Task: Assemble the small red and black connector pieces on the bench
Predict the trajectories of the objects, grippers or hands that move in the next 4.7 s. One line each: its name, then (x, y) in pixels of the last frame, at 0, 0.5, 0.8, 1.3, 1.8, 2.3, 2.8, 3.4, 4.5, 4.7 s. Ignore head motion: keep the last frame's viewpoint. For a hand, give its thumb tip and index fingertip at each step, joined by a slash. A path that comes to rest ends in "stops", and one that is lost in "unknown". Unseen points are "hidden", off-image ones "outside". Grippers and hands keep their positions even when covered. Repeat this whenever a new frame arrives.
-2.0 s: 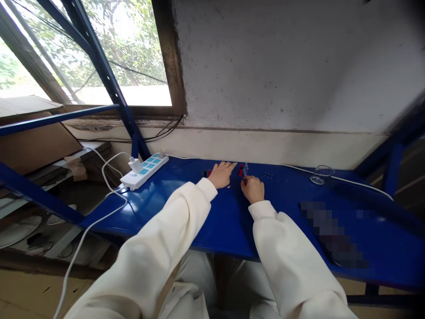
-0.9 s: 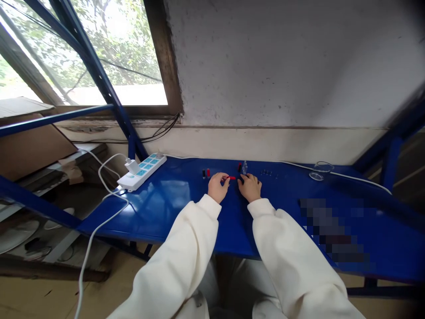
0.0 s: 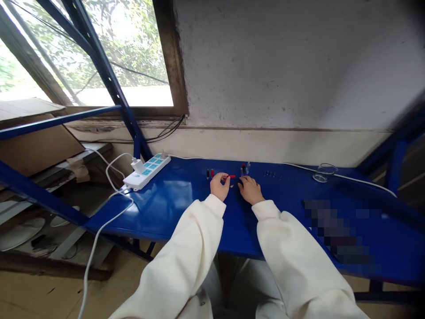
red connector sleeve: (230, 176) (230, 176) (230, 175) (232, 171) (238, 173) (239, 176) (229, 168) (219, 172) stops
left hand: (228, 177)/(228, 177) (228, 177)/(227, 176) (227, 176)/(226, 174) (233, 179)/(229, 167) (236, 179)/(234, 171) (236, 177)/(234, 175) (227, 166)/(227, 165) (217, 170)/(218, 170) (239, 174)/(243, 169) (242, 177)/(246, 163)
right hand: (240, 183)/(239, 178) (247, 172)/(245, 172) (248, 171)/(246, 173) (250, 170)/(249, 173) (246, 171)/(245, 173) (245, 176)/(241, 171) (245, 178)/(242, 170) (243, 179)/(239, 172) (251, 180)/(251, 177) (250, 181)/(250, 177)

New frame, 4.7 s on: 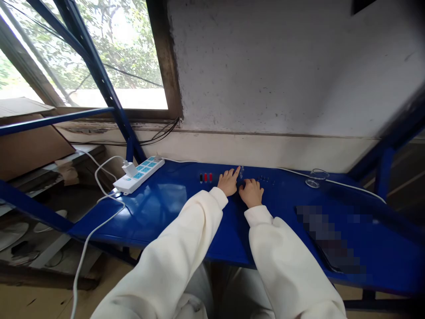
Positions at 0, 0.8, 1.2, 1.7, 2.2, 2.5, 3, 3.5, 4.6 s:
black connector sleeve: (235, 175) (229, 181) (223, 183) (221, 183) (223, 182) (223, 180) (223, 180) (231, 178) (233, 178)
left hand: (236, 182)/(240, 168) (230, 182)/(231, 181) (226, 183)/(225, 184) (225, 182)/(223, 183) (223, 181)/(221, 181) (221, 180)/(220, 181) (221, 180)/(220, 179) (231, 186)/(228, 173) (233, 179)/(236, 177)

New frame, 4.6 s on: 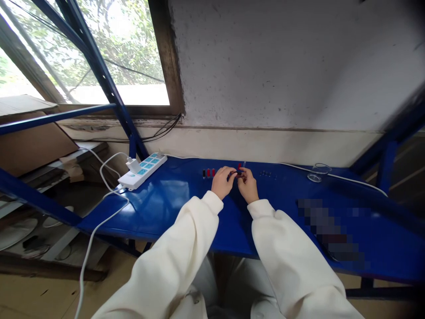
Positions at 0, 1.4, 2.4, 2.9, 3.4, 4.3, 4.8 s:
black connector sleeve: (236, 173) (218, 173) stops
red connector sleeve: (240, 165) (240, 165) (240, 165) (235, 168) (237, 178) (232, 179) (230, 176)
clear plastic tube: (244, 164) (244, 164) (244, 164) hidden hidden (235, 173) hidden
left hand: (236, 173)/(239, 172) (216, 170)/(221, 171) (229, 182)/(234, 179) (228, 183)/(233, 177) (231, 183)/(236, 174) (225, 178)/(227, 178) (224, 176)/(225, 176)
right hand: (241, 179)/(240, 169) (243, 177)/(240, 169) (244, 173)/(248, 166) (235, 170)/(236, 169) (238, 180)/(235, 180) (232, 179)/(232, 180) (232, 179)/(231, 181)

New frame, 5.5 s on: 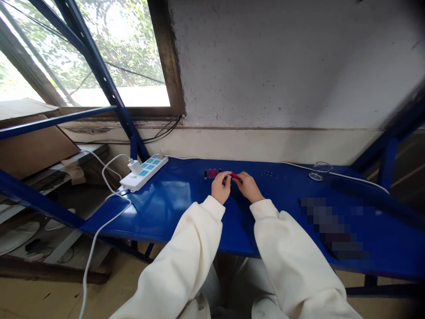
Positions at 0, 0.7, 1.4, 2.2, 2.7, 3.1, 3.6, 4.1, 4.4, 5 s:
red connector sleeve: (235, 176) (234, 174) (226, 174) (223, 178) stops
left hand: (230, 177)/(232, 173) (221, 176)/(224, 169) (216, 176)/(218, 173) (214, 176)/(215, 172) (200, 173)/(198, 168) (197, 173)/(195, 169) (198, 173)/(196, 169) (214, 170)/(217, 176) stops
right hand: (235, 178)/(233, 180) (232, 177)/(231, 177) (225, 178)/(225, 176) (228, 179)/(224, 175) (228, 173)/(223, 169) (221, 170)/(215, 169) (224, 169)/(218, 166) (241, 173)/(239, 167) (243, 175)/(240, 170) (242, 175)/(239, 171)

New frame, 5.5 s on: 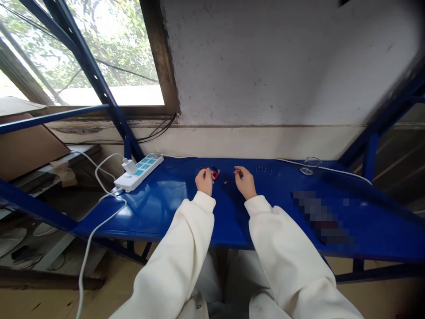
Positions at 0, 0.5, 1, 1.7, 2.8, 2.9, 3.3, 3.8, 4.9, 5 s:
red connector sleeve: (217, 175) (217, 175) (217, 174) (230, 174) (224, 172) (228, 174) (225, 178) (223, 177) (241, 164) (241, 164)
clear plastic tube: hidden hidden hidden hidden (232, 166) (227, 169) (222, 171) (226, 171) hidden hidden
left hand: (209, 169)/(212, 175) (218, 181)/(217, 177) (216, 179)/(216, 178) (224, 177)/(224, 177) (221, 170)/(221, 175) (224, 171)/(223, 174) (222, 171)/(222, 175) (223, 171)/(223, 174) (227, 180)/(229, 181) (227, 180)/(229, 181)
right hand: (237, 172)/(234, 168) (235, 174)/(232, 169) (235, 174)/(231, 169) (238, 168)/(236, 173) (239, 166)/(236, 172) (233, 168)/(232, 174) (227, 174)/(227, 179) (224, 177)/(225, 180) (238, 167)/(240, 168) (239, 167)/(240, 168)

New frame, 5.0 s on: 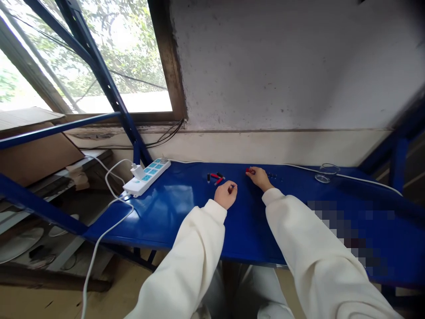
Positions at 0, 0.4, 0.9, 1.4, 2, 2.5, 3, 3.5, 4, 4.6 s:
black connector sleeve: (220, 175) (220, 175) (220, 175) (220, 175) (220, 175) (221, 177) (224, 171) (233, 180) stops
left hand: (235, 187)/(238, 188) (236, 188)/(238, 188) (235, 188)/(237, 189) (225, 181)/(227, 186) (214, 177)/(218, 180) (214, 176)/(217, 181) (221, 174)/(218, 172) (231, 178)/(231, 177) (232, 179)/(232, 184) (229, 176)/(227, 189)
right hand: (247, 173)/(248, 174) (248, 173)/(249, 173) (251, 175)/(250, 174) (253, 178)/(254, 176) (225, 179)/(226, 178) (227, 177)/(227, 179) (234, 173)/(232, 173) (241, 176)/(238, 180) (242, 177)/(241, 188) (240, 179)/(241, 190)

